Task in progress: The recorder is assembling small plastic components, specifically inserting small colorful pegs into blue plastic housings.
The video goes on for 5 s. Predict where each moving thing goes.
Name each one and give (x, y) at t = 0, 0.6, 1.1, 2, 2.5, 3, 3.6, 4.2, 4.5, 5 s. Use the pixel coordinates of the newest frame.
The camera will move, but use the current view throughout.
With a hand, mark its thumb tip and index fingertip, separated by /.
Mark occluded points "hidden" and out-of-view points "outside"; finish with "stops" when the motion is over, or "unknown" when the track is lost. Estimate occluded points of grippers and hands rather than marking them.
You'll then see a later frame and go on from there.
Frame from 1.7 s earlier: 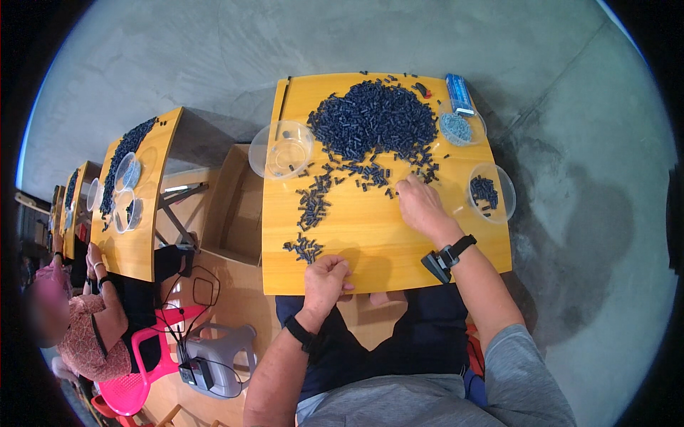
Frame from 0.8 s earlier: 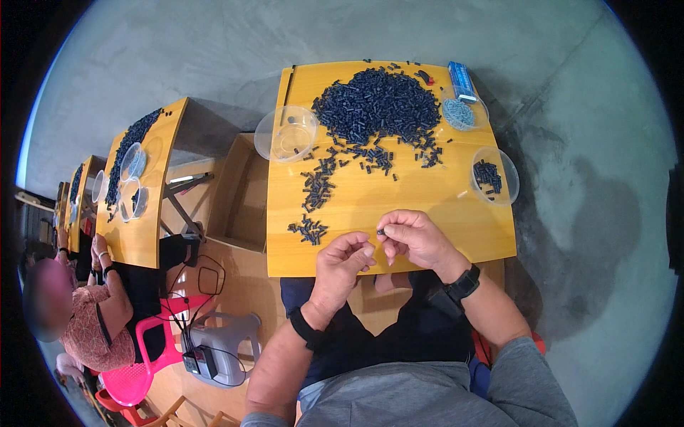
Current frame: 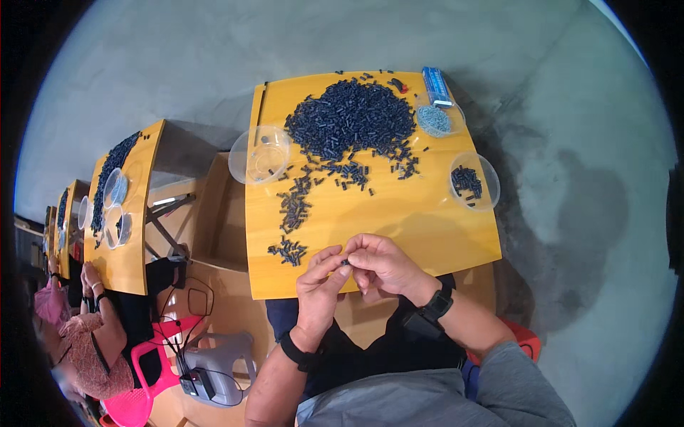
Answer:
dark blue plastic housing: (345, 262) (335, 259) (337, 256) (353, 268) (354, 274) (355, 279) (354, 278) (350, 272) stops
left hand: (347, 272)/(346, 255) (334, 262)/(336, 262) (335, 262)/(340, 259) (350, 273)/(355, 266) (350, 281)/(356, 272) (352, 287)/(357, 276) (351, 285)/(354, 276) (347, 279)/(353, 272) (350, 278)/(356, 274) (346, 284)/(351, 279)
right hand: (353, 254)/(350, 254) (422, 182)/(424, 181) (420, 185)/(421, 181) (377, 237)/(367, 239) (369, 263)/(362, 266) (365, 274)/(360, 276) (361, 276)/(358, 276) (360, 273)/(356, 268) (360, 274)/(356, 271) (372, 224)/(373, 220)

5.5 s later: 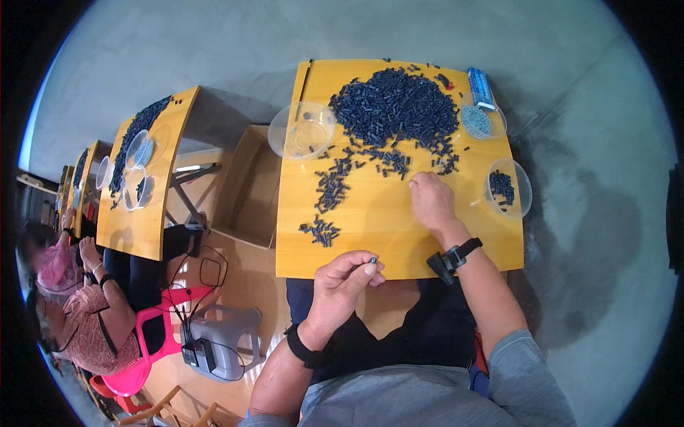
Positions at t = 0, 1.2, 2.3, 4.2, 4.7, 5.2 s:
dark blue plastic housing: (373, 260) (387, 288) (387, 278) hidden (398, 285) (399, 288)
left hand: (370, 266)/(375, 260) (383, 295)/(390, 286) (383, 285)/(389, 276) (394, 297)/(402, 299) (391, 293)/(398, 287) (397, 298)/(403, 291)
right hand: (413, 185)/(418, 183) (393, 280)/(389, 284) (394, 273)/(393, 275) (402, 295)/(397, 292) (425, 255)/(413, 273) (413, 273)/(402, 294)

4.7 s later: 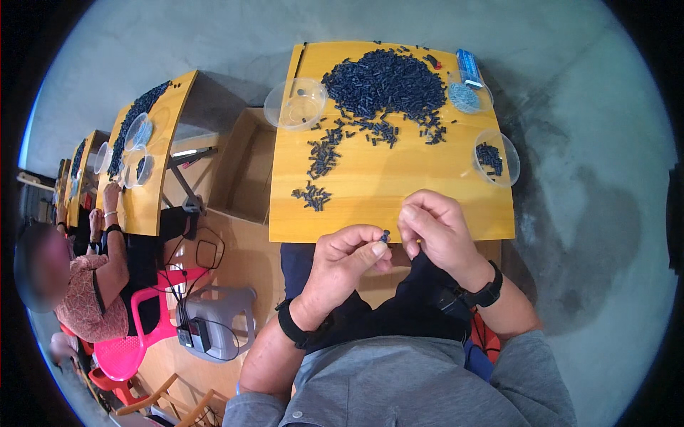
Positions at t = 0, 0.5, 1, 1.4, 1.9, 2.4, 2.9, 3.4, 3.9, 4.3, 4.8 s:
dark blue plastic housing: (386, 236) (387, 238) (385, 239) (389, 236) (394, 233) (398, 245) (390, 253) (382, 261) (394, 253) (484, 145) hidden
left hand: (379, 244)/(386, 239) (386, 249)/(391, 241) (383, 246)/(390, 237) (382, 242)/(392, 234) (390, 246)/(395, 236) (396, 253)/(407, 241) (395, 258)/(409, 248) (377, 264)/(389, 263) (389, 254)/(396, 239) (365, 231)/(366, 227) (353, 217)/(356, 218)
right hand: (411, 203)/(401, 223) (400, 220)/(390, 245) (394, 233)/(389, 232) (393, 229)/(391, 233) (406, 207)/(395, 257) (400, 217)/(402, 264) (382, 236)/(405, 270) (383, 234)/(388, 280) (399, 230)/(392, 263) (484, 150)/(489, 153) (437, 151)/(436, 147)

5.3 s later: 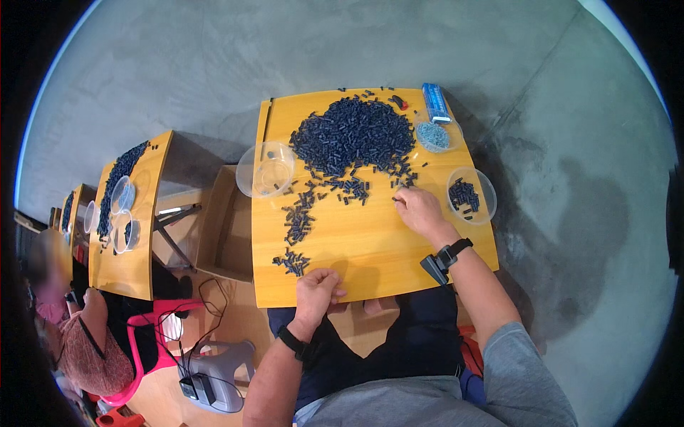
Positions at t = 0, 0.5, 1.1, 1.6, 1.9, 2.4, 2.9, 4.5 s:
dark blue plastic housing: hidden hidden hidden hidden hidden hidden (371, 237) (353, 292)
left hand: (335, 274)/(339, 275) (336, 275)/(339, 276) (336, 276)/(339, 276) (338, 277)/(340, 277) (338, 277)/(341, 277) (337, 276)/(341, 276) (337, 273)/(339, 269) (348, 296)/(354, 294)
right hand: (400, 202)/(401, 199) (404, 190)/(405, 187) (399, 190)/(399, 186) (371, 187)/(374, 182) (371, 189)/(377, 188) (380, 196)/(378, 196) (373, 239)/(372, 229) (407, 196)/(408, 194)

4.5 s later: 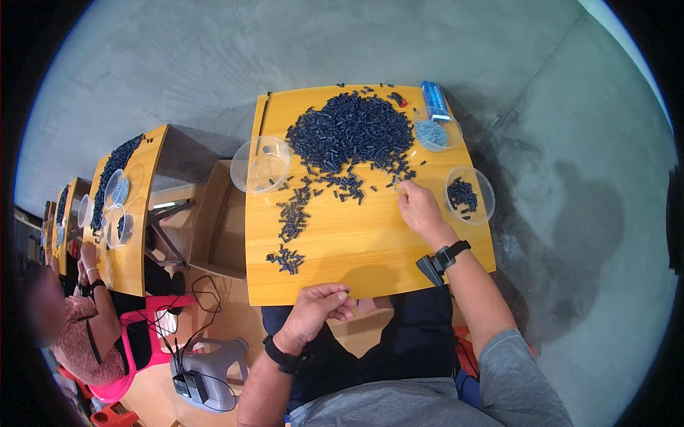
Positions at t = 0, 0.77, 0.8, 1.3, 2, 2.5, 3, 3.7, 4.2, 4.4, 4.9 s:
dark blue plastic housing: (347, 291) (339, 288) (339, 289) (340, 296) (344, 313) (349, 317) (346, 312) (344, 306) (344, 305) (344, 304) (339, 299)
left hand: (342, 295)/(348, 293) (337, 294)/(341, 293) (338, 293)/(342, 292) (336, 303)/(341, 294) (344, 321)/(346, 309) (349, 324)/(349, 314) (342, 318)/(348, 309) (342, 311)/(348, 306) (347, 312)/(354, 307) (341, 312)/(346, 305) (334, 306)/(339, 299)
right hand: (403, 194)/(404, 192) (389, 215)/(389, 217) (387, 219)/(386, 220) (382, 235)/(374, 234) (368, 291)/(360, 293) (357, 312)/(352, 315) (353, 309)/(349, 313) (350, 308)/(351, 305) (358, 309)/(355, 307) (374, 214)/(375, 214) (378, 186)/(378, 183)

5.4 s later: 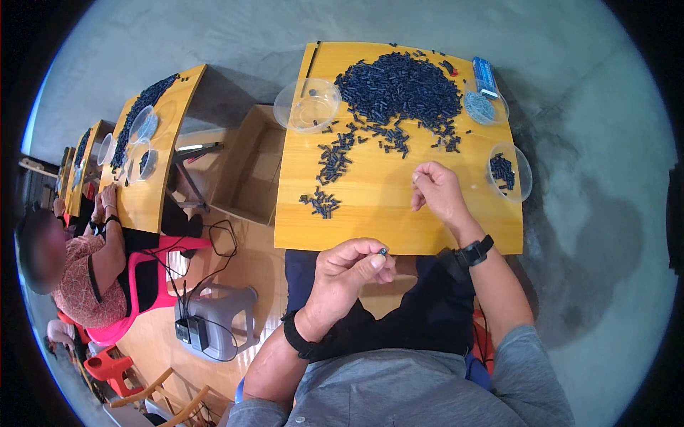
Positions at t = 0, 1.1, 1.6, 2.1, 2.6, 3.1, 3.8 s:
right hand: (415, 176)/(414, 180) (407, 243)/(399, 239) (408, 245)/(398, 243) (409, 246)/(395, 246) (407, 248)/(399, 246) (409, 247)/(401, 246) (404, 250)/(393, 248)

